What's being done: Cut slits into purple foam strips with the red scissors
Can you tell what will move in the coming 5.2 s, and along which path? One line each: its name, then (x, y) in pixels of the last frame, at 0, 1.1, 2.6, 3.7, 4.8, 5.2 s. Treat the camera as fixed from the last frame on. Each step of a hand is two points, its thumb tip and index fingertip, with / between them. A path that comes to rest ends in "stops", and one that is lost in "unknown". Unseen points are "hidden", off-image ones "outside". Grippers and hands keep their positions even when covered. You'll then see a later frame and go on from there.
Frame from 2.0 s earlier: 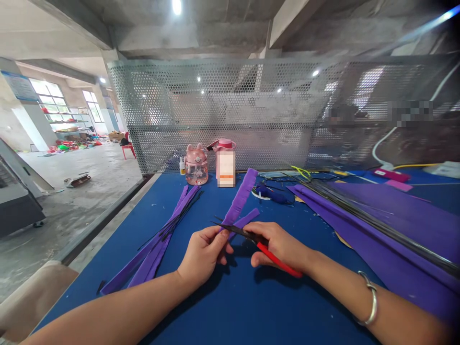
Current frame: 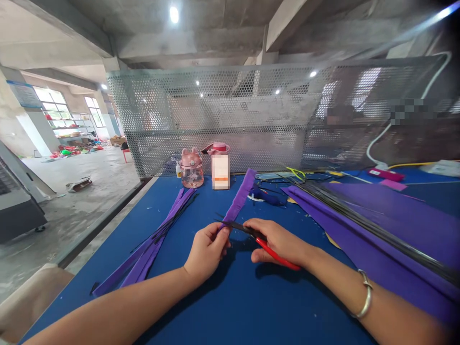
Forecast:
right hand: (245, 263)/(241, 236) (243, 265)/(242, 243) (239, 254)/(242, 242) (242, 269)/(239, 237) (238, 254)/(243, 245) (240, 255)/(243, 240)

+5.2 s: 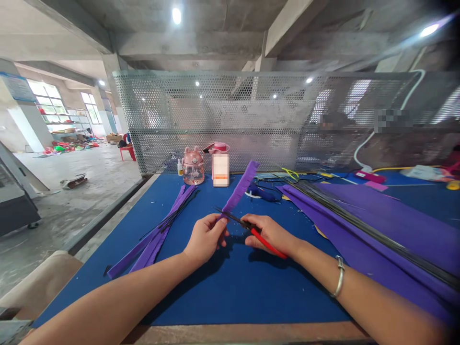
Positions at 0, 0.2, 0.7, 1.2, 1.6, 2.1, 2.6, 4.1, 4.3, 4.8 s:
purple foam strip: (233, 199) (230, 196) (240, 203) (240, 202) (237, 198) (235, 194) (240, 199) (238, 194) (231, 192) (240, 193)
right hand: (240, 242)/(241, 230) (243, 248)/(241, 229) (246, 253)/(239, 231) (243, 245)/(243, 236) (244, 239)/(245, 234) (248, 250)/(239, 231) (243, 245)/(241, 235) (244, 242)/(244, 235) (248, 247)/(242, 231) (250, 250)/(241, 235)

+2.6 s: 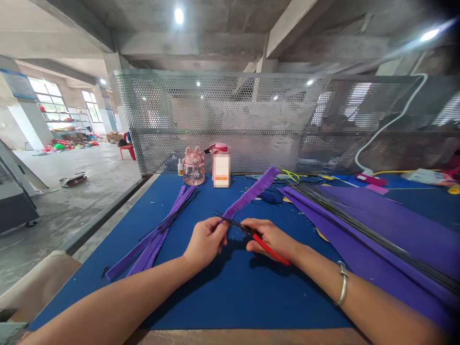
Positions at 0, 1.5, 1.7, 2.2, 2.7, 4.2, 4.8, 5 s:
purple foam strip: (241, 201) (239, 196) (232, 194) (242, 195) (245, 198) (248, 196) (251, 200) (256, 207)

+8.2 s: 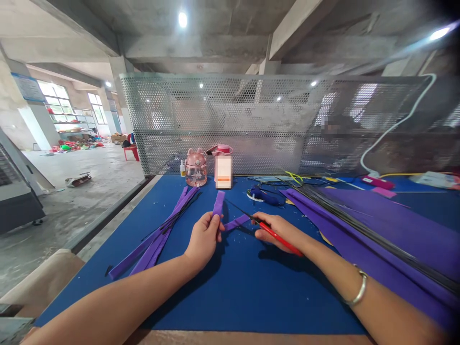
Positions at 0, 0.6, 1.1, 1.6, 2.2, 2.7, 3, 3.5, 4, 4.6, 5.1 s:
scissors with red and yellow handles: (264, 227) (266, 233) (264, 234) (263, 233) (264, 235) (263, 233) (263, 233) (263, 234) (261, 236) (262, 234) (263, 238)
purple foam strip: (220, 199) (249, 192) (247, 192) (255, 197) (255, 188) (258, 199) (247, 194) (255, 191) (267, 207) (254, 199) (251, 256)
left hand: (223, 211)/(224, 219) (232, 220)/(232, 229) (234, 221)/(230, 236) (233, 220)/(230, 235) (232, 218)/(233, 230) (234, 219)/(231, 233) (234, 219)/(233, 231) (231, 215)/(231, 226) (234, 220)/(232, 232) (232, 217)/(231, 228) (235, 220)/(232, 233)
right hand: (252, 233)/(252, 228) (267, 245)/(254, 240) (263, 246)/(252, 241) (258, 240)/(256, 243) (269, 249)/(247, 240) (258, 242)/(254, 242) (257, 239)/(254, 243) (266, 251)/(246, 238) (256, 245)/(251, 243) (267, 249)/(249, 240) (261, 255)/(241, 240)

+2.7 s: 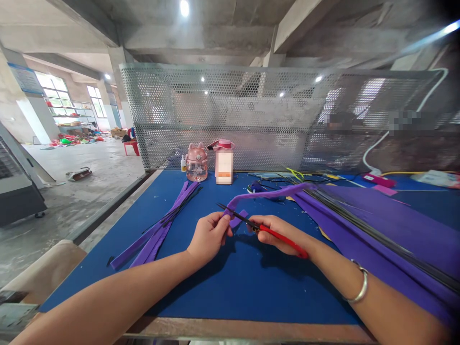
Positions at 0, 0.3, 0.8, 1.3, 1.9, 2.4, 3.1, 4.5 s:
scissors with red and yellow handles: (262, 228) (263, 228) (262, 229) (261, 230) (262, 229) (262, 232) (266, 233) (248, 212)
purple foam strip: (258, 195) (248, 190) (256, 186) (267, 202) (255, 194) (250, 250) (249, 198) (243, 193)
left hand: (234, 213)/(231, 228) (234, 214)/(233, 226) (231, 210)/(231, 221) (234, 214)/(232, 227) (232, 211)/(231, 223) (235, 215)/(232, 228) (229, 206)/(230, 218) (226, 201)/(219, 213)
right hand: (258, 236)/(253, 237) (256, 233)/(254, 238) (266, 245)/(245, 233) (255, 239)/(250, 237) (267, 243)/(249, 234) (260, 248)/(240, 234) (261, 200)/(247, 238) (238, 199)/(237, 202)

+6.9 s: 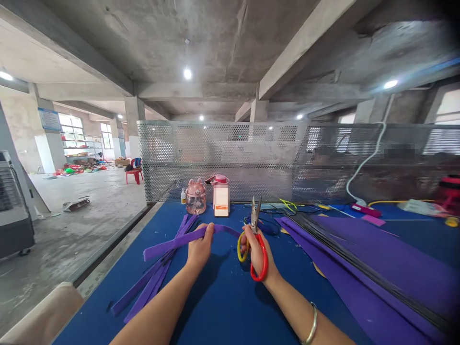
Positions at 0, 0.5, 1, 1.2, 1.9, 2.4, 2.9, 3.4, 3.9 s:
scissors with red and yellow handles: (254, 241) (248, 247) (246, 247) (245, 247) (246, 244) (251, 242) (236, 256) stops
purple foam strip: (213, 228) (211, 227) (211, 232) (205, 228) (208, 227) (221, 237) (202, 211) (215, 222) (215, 223)
left hand: (212, 222)/(211, 238) (212, 219)/(211, 235) (219, 224)/(216, 239) (212, 217)/(210, 234) (215, 218)/(215, 235) (236, 234)/(233, 241) (202, 215)/(204, 216) (223, 220)/(221, 232) (222, 221)/(220, 232)
right hand: (245, 225)/(243, 231) (244, 232)/(235, 237) (242, 234)/(233, 238) (245, 235)/(231, 240) (239, 233)/(235, 235) (238, 232)/(239, 231) (226, 252)/(227, 258) (232, 246)/(225, 254) (234, 245)/(223, 254)

